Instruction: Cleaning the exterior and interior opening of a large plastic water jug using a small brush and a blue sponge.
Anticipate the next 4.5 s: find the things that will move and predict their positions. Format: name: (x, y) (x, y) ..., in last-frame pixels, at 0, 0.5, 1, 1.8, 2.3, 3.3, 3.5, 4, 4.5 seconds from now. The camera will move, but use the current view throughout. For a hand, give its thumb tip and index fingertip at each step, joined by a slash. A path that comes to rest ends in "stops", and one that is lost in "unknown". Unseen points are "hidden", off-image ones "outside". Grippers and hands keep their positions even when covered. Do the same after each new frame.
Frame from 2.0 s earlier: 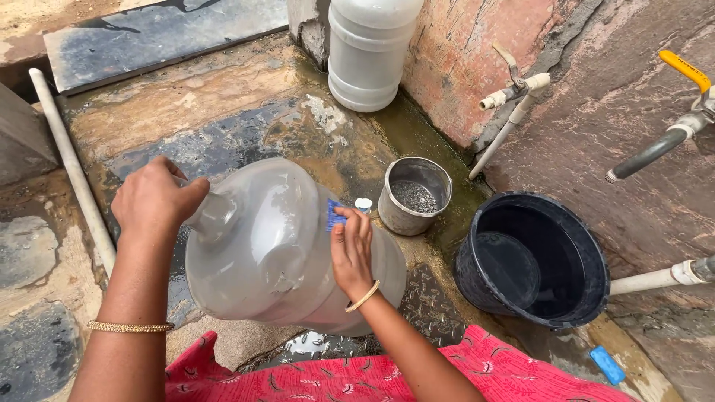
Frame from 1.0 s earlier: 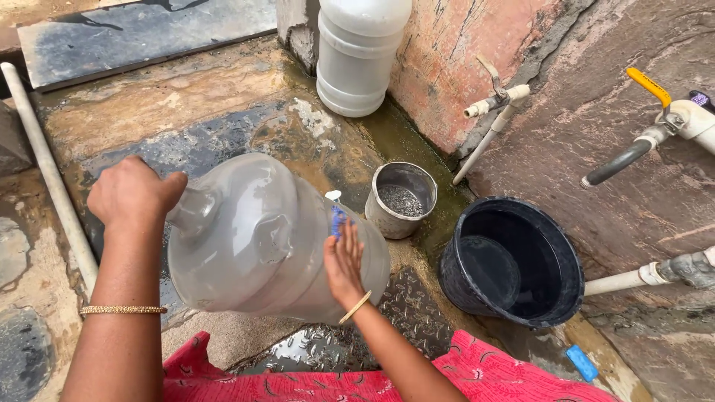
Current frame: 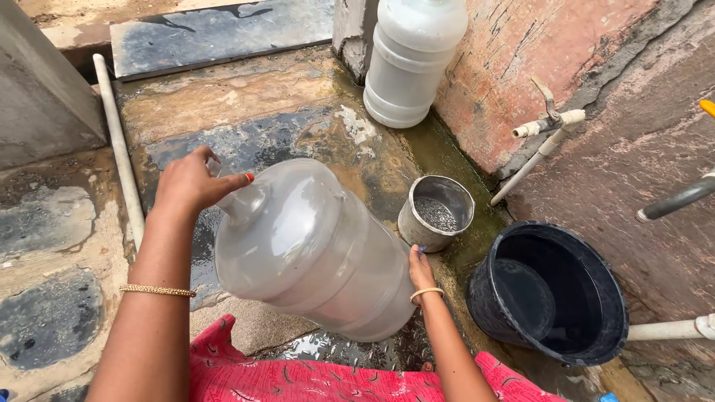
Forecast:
large clear plastic water jug with spigot: (313, 248) (310, 257) (310, 239) (313, 232) (317, 242) (329, 237) (326, 236) (328, 232) (320, 241)
blue scrub sponge: (420, 249) (396, 243) (405, 235) (343, 230) (423, 273) (387, 221) (400, 238) (424, 278) (370, 217)
left hand: (252, 185)/(212, 162) (242, 194)/(209, 173) (239, 180)/(198, 172) (243, 177)/(215, 171) (238, 178)/(212, 168) (272, 194)/(235, 165) (269, 194)/(230, 168) (266, 192)/(224, 166) (265, 191)/(224, 166)
right hand: (415, 244)/(412, 253) (401, 238)/(396, 242) (410, 239)/(412, 236) (331, 268)/(350, 216) (441, 259)/(413, 266) (385, 239)/(395, 217) (394, 242)/(409, 239) (419, 262)/(419, 265) (365, 236)/(378, 211)

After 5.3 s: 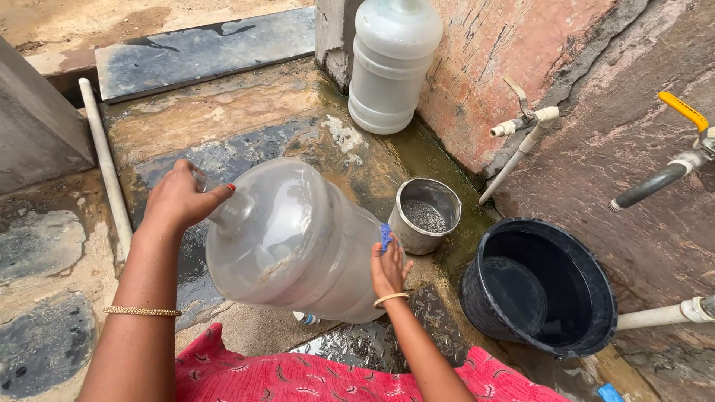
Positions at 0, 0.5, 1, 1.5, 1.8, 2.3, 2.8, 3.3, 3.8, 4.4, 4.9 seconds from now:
large clear plastic water jug with spigot: (295, 239) (302, 234) (302, 222) (294, 222) (291, 224) (295, 228) (296, 224) (297, 224) (292, 229) stops
blue scrub sponge: (384, 237) (392, 239) (367, 227) (353, 224) (336, 220) (352, 227) (353, 236) (371, 238) (308, 171) (270, 225) (331, 245)
left hand: (233, 194)/(194, 177) (240, 190)/(200, 176) (238, 181)/(211, 145) (227, 175)/(197, 174) (223, 178)/(192, 184) (227, 180)/(196, 176) (229, 175)/(193, 173) (234, 174)/(199, 174) (238, 172)/(213, 168) (241, 169)/(221, 158) (239, 171)/(216, 160)
right hand: (378, 243)/(394, 234) (388, 248)/(401, 236) (349, 244)/(371, 220) (342, 246)/(360, 218) (325, 252)/(339, 214) (343, 249)/(352, 221) (332, 263)/(352, 236) (351, 256)/(374, 241) (319, 194)/(309, 167) (247, 281)/(252, 235) (292, 292)/(330, 245)

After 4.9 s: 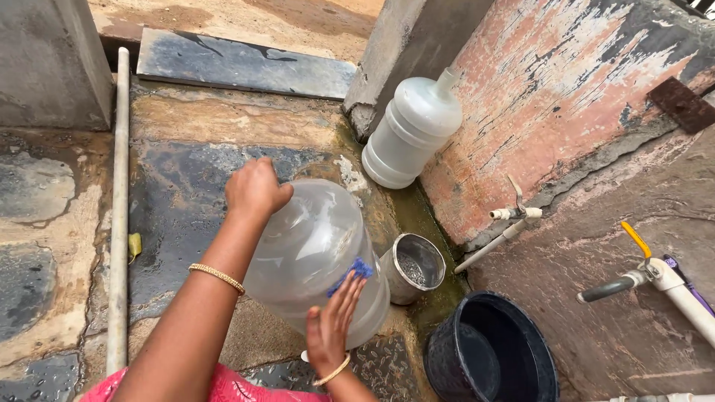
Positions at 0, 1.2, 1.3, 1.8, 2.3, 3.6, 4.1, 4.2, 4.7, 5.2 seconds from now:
blue scrub sponge: (353, 275) (356, 292) (379, 268) (387, 289) (390, 304) (371, 271) (349, 265) (367, 239) (354, 213) (362, 238)
left hand: (287, 190)/(268, 174) (270, 190)/(257, 180) (270, 194)/(259, 182) (273, 191)/(259, 181) (272, 191)/(258, 179) (283, 197)/(266, 179) (290, 196)/(270, 179) (290, 197)/(273, 179) (302, 197)/(288, 184) (303, 194)/(290, 180)
right hand: (313, 310)/(349, 274) (331, 316)/(358, 289) (368, 277)/(381, 267) (403, 282)/(388, 290) (386, 295)/(388, 300) (359, 286)/(378, 263) (345, 289)/(357, 251) (378, 248)/(374, 223) (348, 226)/(347, 205) (347, 262)/(362, 227)

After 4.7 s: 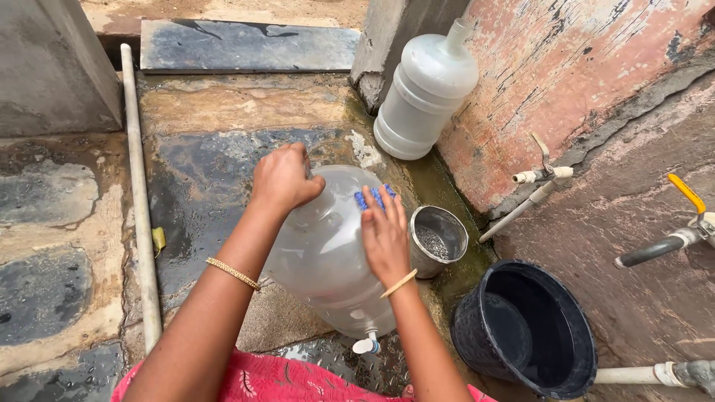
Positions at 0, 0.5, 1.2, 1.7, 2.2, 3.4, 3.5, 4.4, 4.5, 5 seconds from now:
blue scrub sponge: (372, 197) (381, 223) (372, 277) (385, 262) (411, 291) (398, 268) (412, 310) (374, 278) (374, 265) (375, 245)
left hand: (316, 182)/(300, 169) (316, 179)/(302, 164) (290, 173)/(274, 164) (290, 176)/(275, 164) (286, 178)/(269, 167) (288, 171)/(258, 154) (292, 171)/(265, 159) (303, 169)/(272, 158) (304, 171)/(276, 161) (303, 175)/(287, 163)
right hand: (366, 211)/(365, 188) (366, 249)/(381, 211) (344, 301)/(380, 271) (371, 280)/(392, 263) (428, 280)/(411, 282) (380, 263)/(398, 266) (410, 266)/(399, 279) (344, 313)/(385, 272) (343, 311)/(381, 260) (355, 276)/(380, 236)

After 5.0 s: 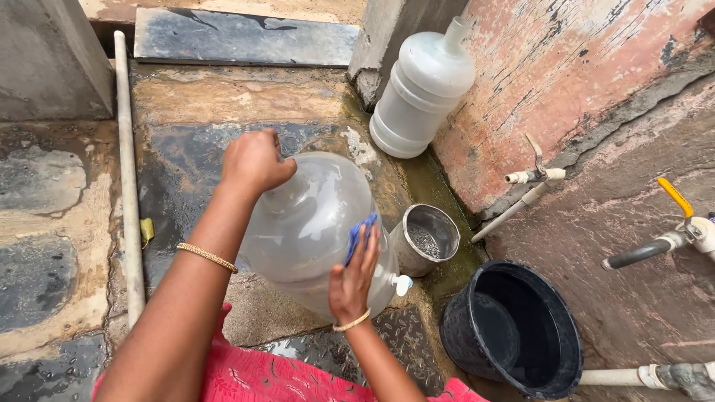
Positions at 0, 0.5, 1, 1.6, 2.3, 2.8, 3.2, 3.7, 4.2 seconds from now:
blue scrub sponge: (360, 236) (331, 208) (348, 222) (426, 276) (410, 283) (441, 283) (441, 282) (408, 284) (400, 293)
left hand: (287, 163)/(271, 151) (297, 167)/(284, 154) (298, 167)/(288, 155) (293, 160)/(283, 150) (302, 154)/(287, 139) (296, 152)/(281, 135) (300, 152)/(281, 136) (296, 153)/(279, 138) (308, 154)/(296, 140)
right hand: (338, 266)/(365, 227) (299, 240)/(323, 194) (336, 250)/(356, 212) (449, 266)/(441, 257) (415, 274)/(408, 273) (456, 276)/(439, 271) (451, 271)/(440, 274) (397, 286)/(405, 272) (390, 299)/(398, 283)

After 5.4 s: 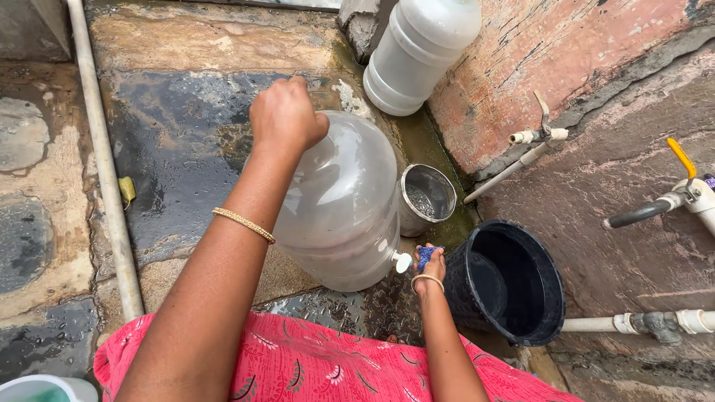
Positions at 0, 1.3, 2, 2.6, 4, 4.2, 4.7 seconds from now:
blue scrub sponge: (426, 257) (398, 251) (383, 256) (397, 254) (367, 135) (352, 158) (375, 177)
left hand: (314, 114)/(300, 95) (287, 122)/(275, 113) (287, 116)/(271, 106) (289, 116)/(272, 105) (326, 125)/(304, 103) (329, 123)/(309, 98) (333, 131)/(314, 110)
right hand: (438, 245)/(425, 242) (397, 248)/(396, 246) (374, 253)/(386, 255) (394, 249)/(393, 247) (366, 147)/(364, 127) (317, 186)/(340, 145) (351, 202)/(368, 163)

